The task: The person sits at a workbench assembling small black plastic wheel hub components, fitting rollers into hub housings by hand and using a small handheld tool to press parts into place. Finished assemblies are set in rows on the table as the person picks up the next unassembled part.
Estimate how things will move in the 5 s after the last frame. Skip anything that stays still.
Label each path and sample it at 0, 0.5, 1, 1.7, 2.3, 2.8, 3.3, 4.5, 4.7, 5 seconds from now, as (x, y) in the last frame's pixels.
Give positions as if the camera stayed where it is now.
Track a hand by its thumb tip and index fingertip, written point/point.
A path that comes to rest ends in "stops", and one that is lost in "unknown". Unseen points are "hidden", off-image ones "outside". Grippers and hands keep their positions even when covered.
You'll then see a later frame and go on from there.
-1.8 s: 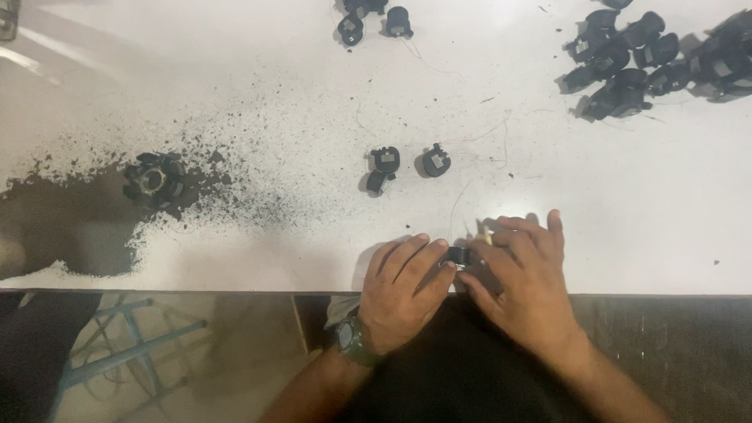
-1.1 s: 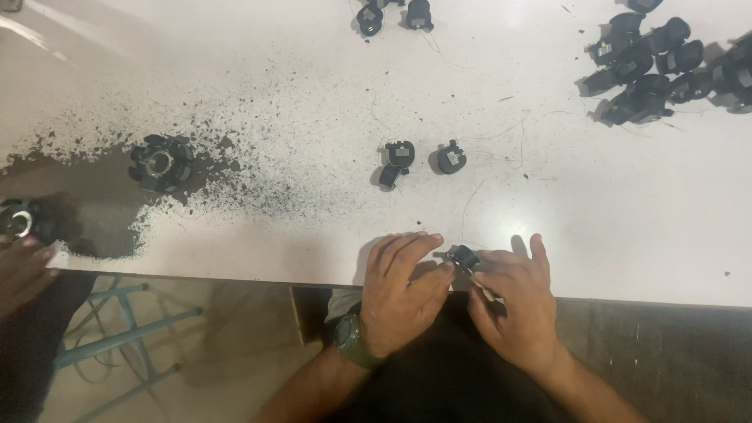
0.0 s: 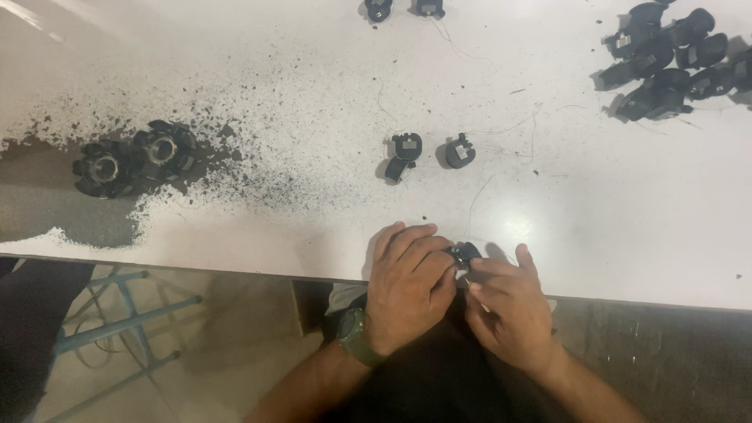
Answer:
small snips with yellowish band: (477, 291) (477, 276) (493, 243) (487, 245) (493, 242) (486, 296) (513, 259) (487, 241) (493, 237) (477, 289)
small black spool part: (465, 255) (466, 253) (472, 257) (465, 259) (465, 258) (472, 260) (498, 229) (657, 126) stops
small black spool part: (459, 152) (459, 152) (459, 152) (459, 152) (459, 152) (459, 152) (459, 152) (468, 256) stops
left hand: (452, 268)/(450, 261) (445, 260)/(444, 247) (455, 260)/(455, 253) (446, 272)/(446, 263) (446, 267)/(440, 256) (458, 273)/(451, 263) (459, 258)/(451, 248) (458, 278)/(457, 268) (453, 273)/(450, 265) (451, 276)/(449, 267)
right hand: (472, 292)/(477, 287) (482, 288)/(480, 281) (470, 275)/(483, 249) (463, 277)/(479, 254) (472, 279)/(487, 251) (475, 289)/(484, 281) (505, 253)/(509, 242) (468, 278)/(478, 244) (471, 278)/(484, 246) (476, 295)/(486, 283)

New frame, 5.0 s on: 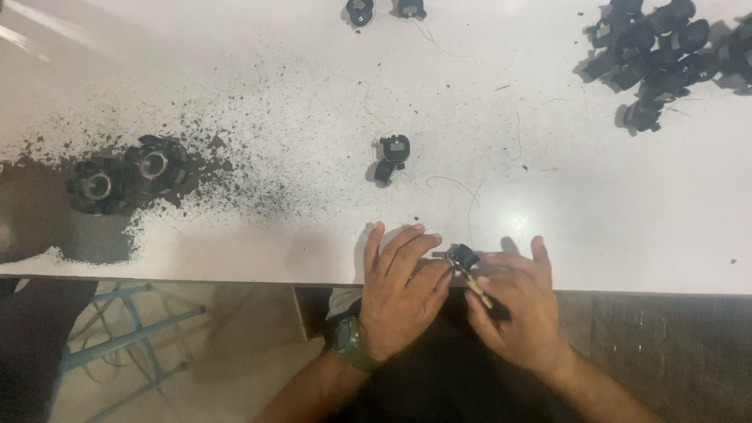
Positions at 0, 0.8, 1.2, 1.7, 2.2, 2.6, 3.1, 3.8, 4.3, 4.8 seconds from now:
small snips with yellowish band: (475, 287) (479, 293) (472, 290) (485, 274) (480, 237) (474, 239) (486, 264) (508, 238) (511, 225) (482, 227)
small black spool part: (463, 257) (460, 257) (457, 256) (458, 253) (458, 254) (455, 258) (460, 260) (494, 222) (610, 96) (610, 96)
small black spool part: (384, 172) (384, 172) (384, 172) (384, 172) (384, 172) (384, 172) (384, 172) (384, 172) (432, 229) (464, 250)
left hand: (448, 275)/(445, 266) (448, 272)/(446, 267) (446, 270)/(445, 267) (445, 270)/(439, 262) (437, 269)/(436, 262) (441, 267)/(441, 257) (442, 273)/(435, 267) (422, 239)/(415, 244) (435, 246)/(439, 215) (432, 273)/(431, 253)
right hand: (474, 293)/(483, 281) (469, 285)/(475, 280) (467, 286)/(473, 284) (481, 282)/(475, 274) (459, 274)/(471, 246) (460, 279)/(467, 250) (472, 282)/(477, 271) (505, 245)/(512, 234) (508, 260)/(502, 235) (469, 272)/(475, 241)

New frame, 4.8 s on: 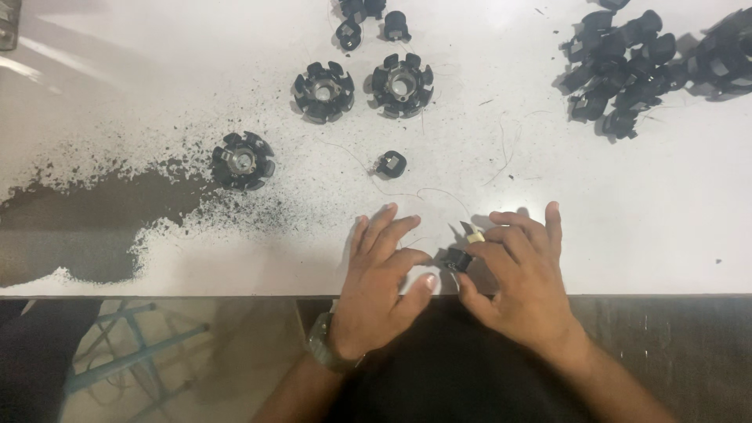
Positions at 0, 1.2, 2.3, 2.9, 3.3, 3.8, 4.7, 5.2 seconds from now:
small snips with yellowish band: (474, 236) (475, 287) (471, 289) (482, 230) (469, 240) (466, 244) (476, 293) (559, 221)
small black spool part: (457, 258) (453, 251) (452, 252) (453, 250) (449, 257) (450, 264) (456, 263) (576, 129)
left hand: (426, 282)/(425, 262) (440, 269)/(439, 261) (436, 270)/(438, 263) (433, 260)/(438, 229) (427, 265)/(425, 260) (441, 274)/(439, 265) (437, 274)/(432, 270) (391, 169)/(370, 128)
right hand: (463, 280)/(468, 249) (466, 280)/(468, 267) (465, 279)/(464, 271) (472, 265)/(472, 240) (459, 277)/(460, 249) (457, 284)/(461, 258) (466, 287)/(470, 277) (558, 229)/(570, 221)

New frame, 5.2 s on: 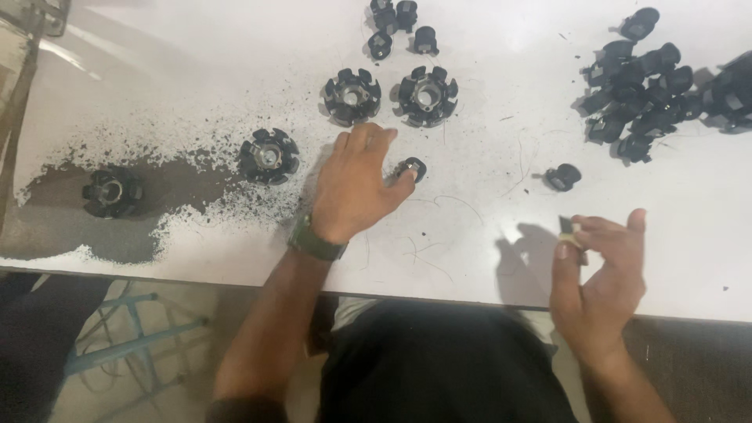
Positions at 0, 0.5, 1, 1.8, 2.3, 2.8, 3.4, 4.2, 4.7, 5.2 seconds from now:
small snips with yellowish band: (570, 237) (490, 243) (501, 286) (485, 306) (478, 302) (476, 291) (490, 253) (495, 262) (484, 309) (592, 196)
small black spool part: (411, 170) (475, 262) (472, 269) (471, 271) (468, 270) (469, 269) (468, 268) (468, 274) (470, 276) hidden
left hand: (409, 175)/(392, 134) (463, 276)/(468, 261) (460, 292)/(453, 276) (461, 292)/(461, 285) (454, 281)/(454, 274) (449, 283)/(448, 271) (448, 279)/(446, 272) (451, 280)/(444, 275) (453, 286)/(446, 280) (305, 229)/(296, 231)
right hand: (568, 245)/(581, 238) (476, 283)/(482, 250) (489, 296)/(493, 286) (475, 301)/(481, 289) (474, 305)/(479, 298) (479, 297)/(477, 288) (469, 288)/(483, 262) (478, 295)/(485, 269) (475, 303)/(481, 293) (589, 200)/(600, 189)

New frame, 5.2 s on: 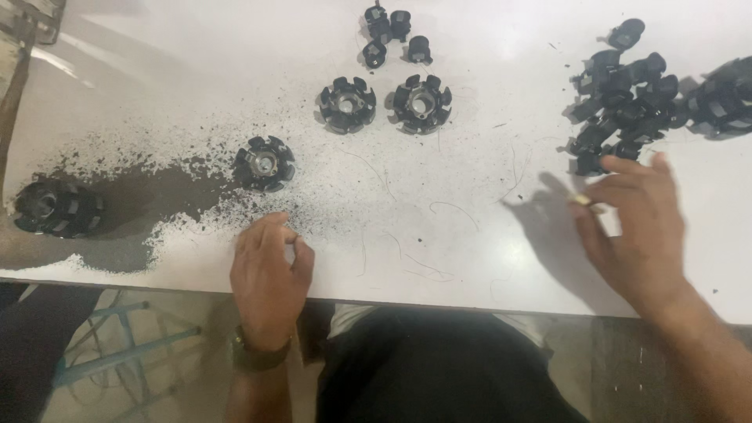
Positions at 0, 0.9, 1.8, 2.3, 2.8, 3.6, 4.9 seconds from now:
small snips with yellowish band: (584, 201) (386, 372) (506, 266) (477, 276) (469, 279) (470, 280) (474, 271)
black notched wheel hub: (264, 163) (268, 162) (424, 246) (439, 263) (435, 266) (437, 267) (438, 271)
left hand: (300, 236)/(292, 238) (319, 170)/(228, 109) (433, 269)/(442, 257) (446, 269)/(439, 253) (437, 272)/(434, 258) (439, 268)/(436, 261) (432, 280)/(435, 263)
right hand: (581, 205)/(592, 194) (384, 368)/(380, 363) (501, 276)/(514, 257) (468, 278)/(479, 262) (460, 279)/(465, 263) (461, 278)/(467, 265) (460, 269)/(467, 256)

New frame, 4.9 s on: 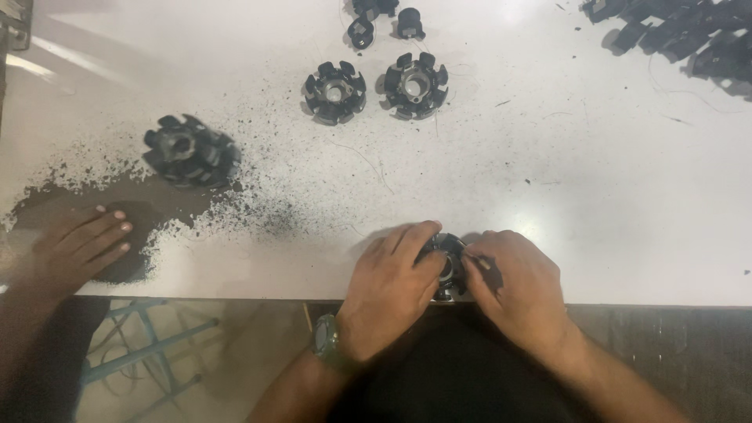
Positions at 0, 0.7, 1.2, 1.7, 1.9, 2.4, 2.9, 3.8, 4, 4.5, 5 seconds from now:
small snips with yellowish band: (482, 263) (473, 275) (462, 272) (570, 232) (605, 214) (608, 215) (504, 267) stops
black notched wheel hub: (443, 267) (447, 267) (449, 268) (540, 225) (575, 210) (582, 208) (595, 208) stops
black notched wheel hub: (415, 86) (415, 86) (415, 86) (415, 86) (420, 86) (458, 240) (460, 248) stops
left hand: (437, 275)/(440, 258) (432, 262)/(427, 252) (433, 274)/(430, 257) (452, 142)/(378, 54) (454, 109)/(405, 32) (485, 279)/(464, 177) (473, 258)/(466, 234) (468, 249)/(462, 243) (464, 249)/(458, 241) (463, 256)/(461, 238) (467, 256)/(466, 244)
right hand: (467, 261)/(473, 248) (462, 275)/(468, 262) (458, 273)/(463, 268) (559, 228)/(572, 221) (595, 215)/(610, 209) (591, 212)/(612, 207) (496, 268)/(508, 258) (491, 261)/(494, 247) stops

